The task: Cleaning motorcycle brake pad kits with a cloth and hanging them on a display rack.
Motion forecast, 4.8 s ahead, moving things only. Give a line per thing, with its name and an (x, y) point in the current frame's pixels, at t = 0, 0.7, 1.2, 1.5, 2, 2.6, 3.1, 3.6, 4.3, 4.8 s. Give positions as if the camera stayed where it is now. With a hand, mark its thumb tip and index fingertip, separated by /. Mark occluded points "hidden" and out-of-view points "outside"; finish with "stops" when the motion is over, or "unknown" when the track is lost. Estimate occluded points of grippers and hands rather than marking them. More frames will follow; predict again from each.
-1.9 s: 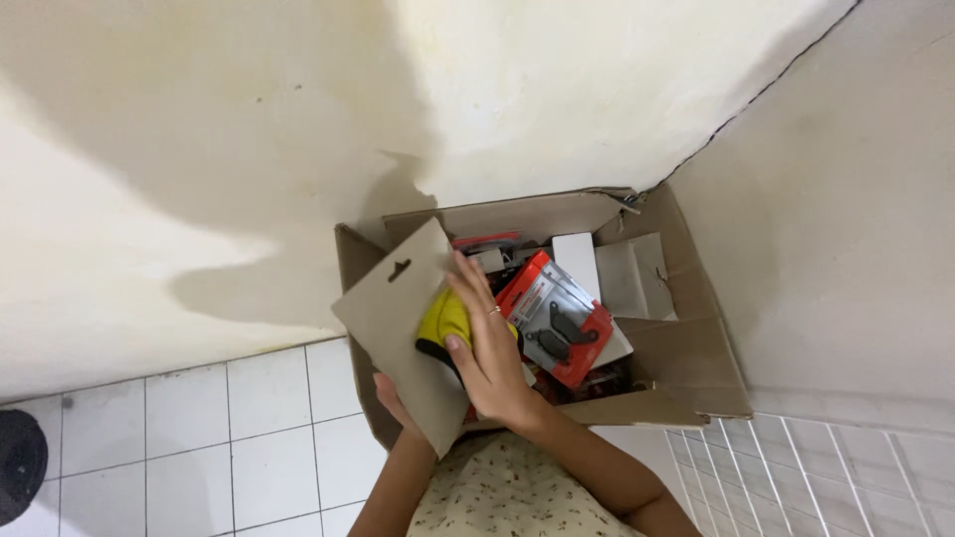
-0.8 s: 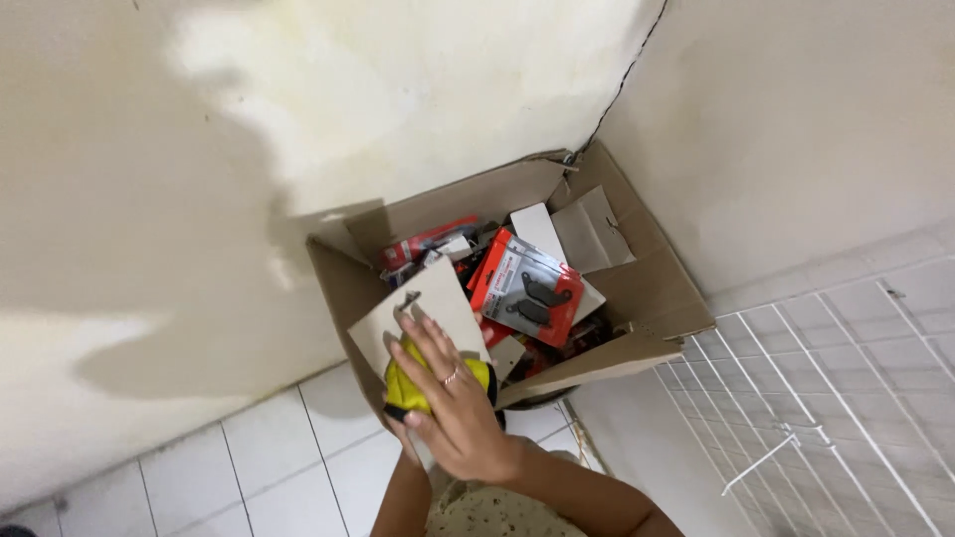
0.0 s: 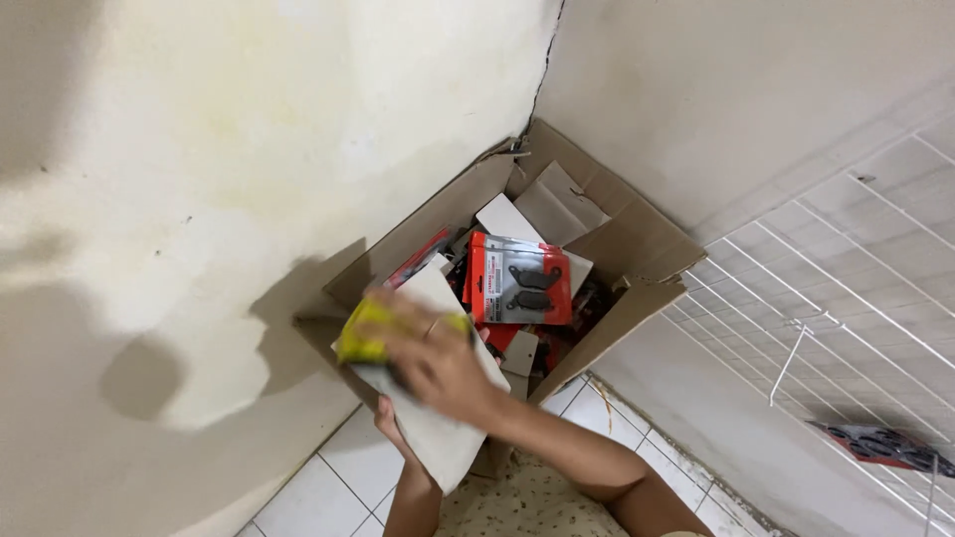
yellow cloth with black trim: (385, 334) (455, 344) (447, 345) (439, 309) (407, 394) (394, 397) (447, 345) (433, 335) (451, 343) (499, 351)
red and silver brake pad kit: (430, 376) (385, 348) (453, 362) (447, 379) (400, 339) (392, 335) (428, 372) (427, 363) (411, 352) (537, 324)
left hand: (385, 399)/(412, 357) (365, 386)/(392, 319) (443, 393)/(440, 350) (437, 393)/(450, 338) (410, 384)/(442, 344) (413, 383)/(439, 346) (380, 374)/(411, 328) (401, 370)/(430, 336) (368, 369)/(452, 343) unknown
right hand: (399, 344)/(361, 326) (457, 369)/(432, 344) (458, 341)/(426, 311) (445, 327)/(418, 296) (401, 415)/(384, 371) (386, 426)/(374, 377) (437, 363)/(423, 319) (430, 357)/(414, 316) (451, 379)/(435, 337) unknown

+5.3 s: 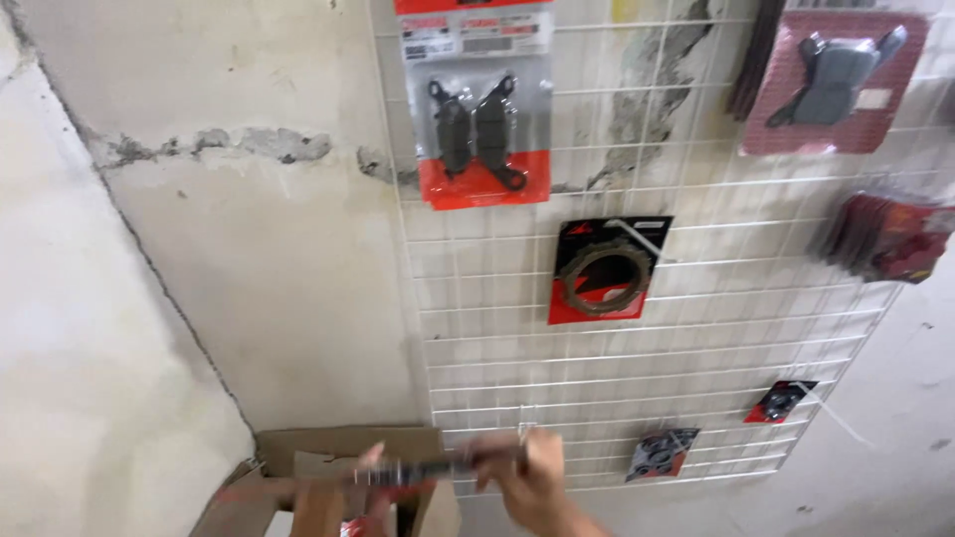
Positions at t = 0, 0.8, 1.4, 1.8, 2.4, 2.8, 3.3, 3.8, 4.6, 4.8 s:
red and silver brake pad kit: (373, 477) (484, 48) (531, 39) (507, 24) (535, 96) hidden hidden hidden hidden hidden
right hand: (486, 445)/(477, 443) (547, 97)/(546, 129) (599, 76)/(590, 115) (561, 56)/(561, 87) (583, 144)/(574, 145) (551, 256)/(540, 253) outside outside outside outside

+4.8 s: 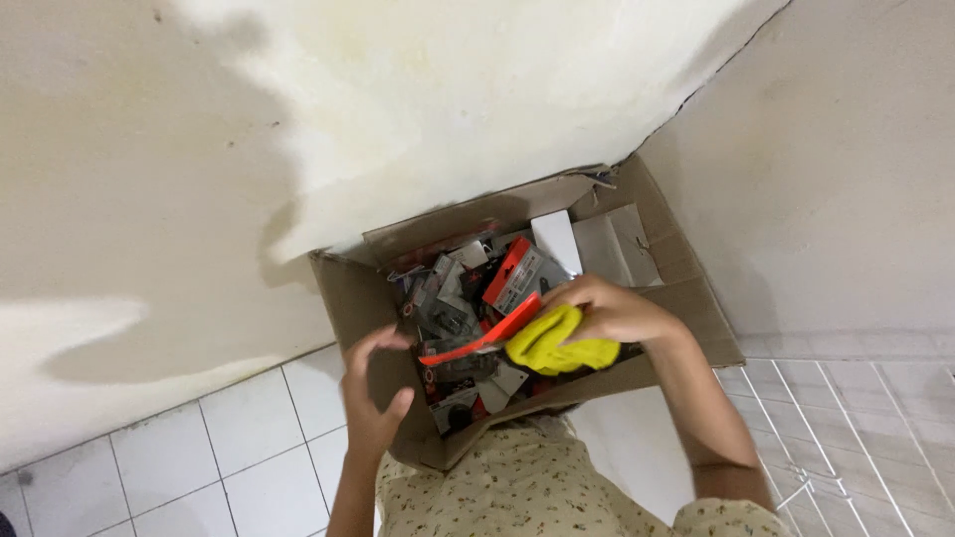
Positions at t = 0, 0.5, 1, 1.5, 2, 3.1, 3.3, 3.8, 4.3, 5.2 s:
yellow cloth with black trim: (558, 343) (548, 323) (558, 318) (490, 327) (487, 325) (485, 381) (457, 420) (471, 375) (442, 336) (433, 283)
red and silver brake pad kit: (480, 334) (455, 359) (430, 353) (432, 362) (424, 357) (390, 332) (406, 332) (410, 344) (445, 358) (423, 361)
left hand: (411, 376)/(394, 336) (409, 357)/(442, 324) (358, 343)/(399, 311) (372, 352)/(408, 322) (366, 365)/(389, 325) (309, 376)/(339, 311) (350, 395)/(347, 337) (344, 394)/(360, 336) (372, 388)/(406, 338) (348, 377)/(393, 327)
right hand: (558, 344)/(535, 330) (542, 316)/(533, 270) (567, 329)/(569, 280) (487, 347)/(484, 309) (482, 345)/(475, 312) (473, 390)/(473, 371) (454, 424)/(450, 406) (454, 373)/(450, 354) (419, 344)/(412, 321) (413, 287)/(409, 268)

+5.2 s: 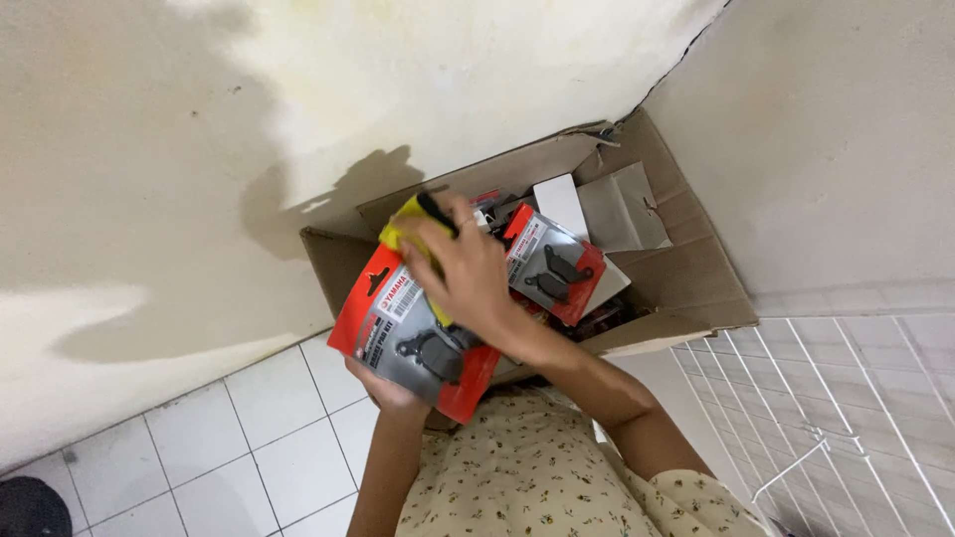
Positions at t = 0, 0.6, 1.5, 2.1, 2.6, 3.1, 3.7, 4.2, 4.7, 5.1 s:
yellow cloth with black trim: (421, 242) (360, 326) (421, 278) (342, 315) (424, 275) (452, 284) (453, 336) (419, 309) (403, 273) (454, 300)
red and silver brake pad kit: (418, 328) (426, 299) (407, 319) (434, 308) (386, 308) (409, 309) (376, 290) (431, 308) (423, 330) (380, 305)
left hand: (342, 343)/(388, 295) (367, 349)/(389, 305) (329, 327)/(378, 286) (341, 337)/(373, 294) (318, 321)/(348, 270) (345, 310)/(366, 264) (284, 315)/(324, 260) (363, 334)/(399, 301) (359, 336)/(394, 296) (305, 312)/(348, 252)
right hand: (402, 248)/(398, 228) (359, 330)/(348, 304) (408, 293)/(396, 283) (354, 317)/(336, 301) (423, 286)/(413, 274) (444, 300)/(441, 268) (443, 353)/(446, 327) (404, 310)/(410, 288) (384, 284)/(383, 254) (444, 296)/(451, 269)

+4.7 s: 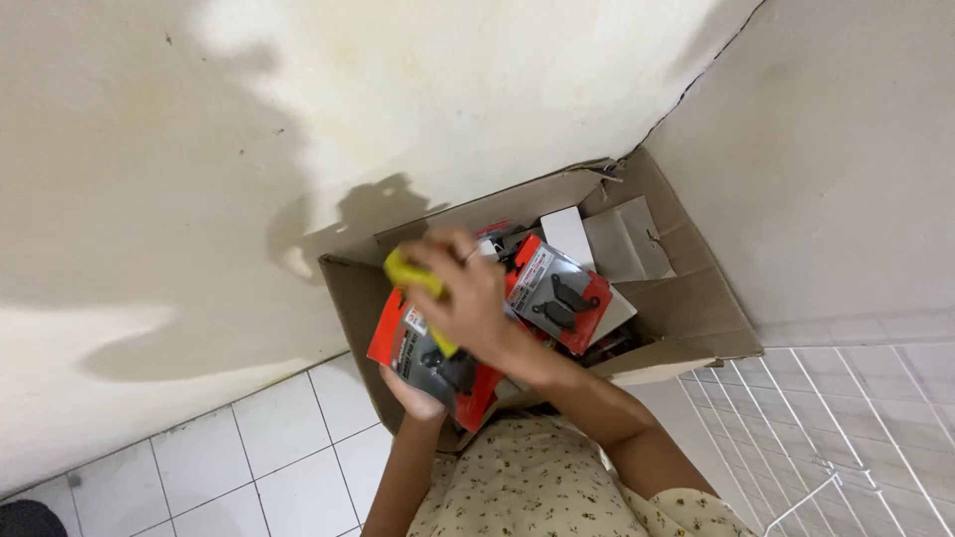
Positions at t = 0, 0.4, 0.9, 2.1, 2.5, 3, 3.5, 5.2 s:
yellow cloth with black trim: (418, 286) (465, 316) (510, 333) (455, 330) (435, 351) (445, 265) (376, 323) (424, 255)
red and silver brake pad kit: (433, 346) (394, 318) (416, 265) (385, 308) (393, 310) (416, 321) (426, 306) hidden
left hand: (371, 350)/(405, 312) (323, 322)/(366, 267) (358, 332)/(384, 290) (321, 343)/(373, 277) (325, 348)/(369, 281) (364, 354)/(397, 312) (383, 361)/(401, 318) unknown
right hand: (399, 297)/(401, 268) (455, 312)/(463, 285) (487, 329)/(511, 318) (451, 363)/(443, 335) (420, 371)/(420, 346) (405, 309)/(415, 275) (345, 342)/(346, 320) (405, 274)/(409, 248)

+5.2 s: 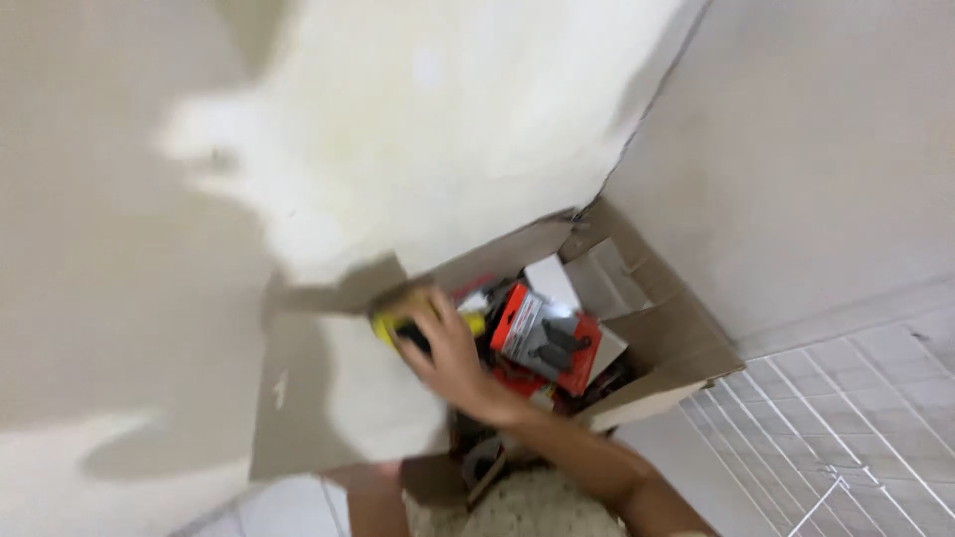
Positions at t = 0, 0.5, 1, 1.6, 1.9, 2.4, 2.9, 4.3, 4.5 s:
yellow cloth with black trim: (413, 324) hidden hidden outside stops

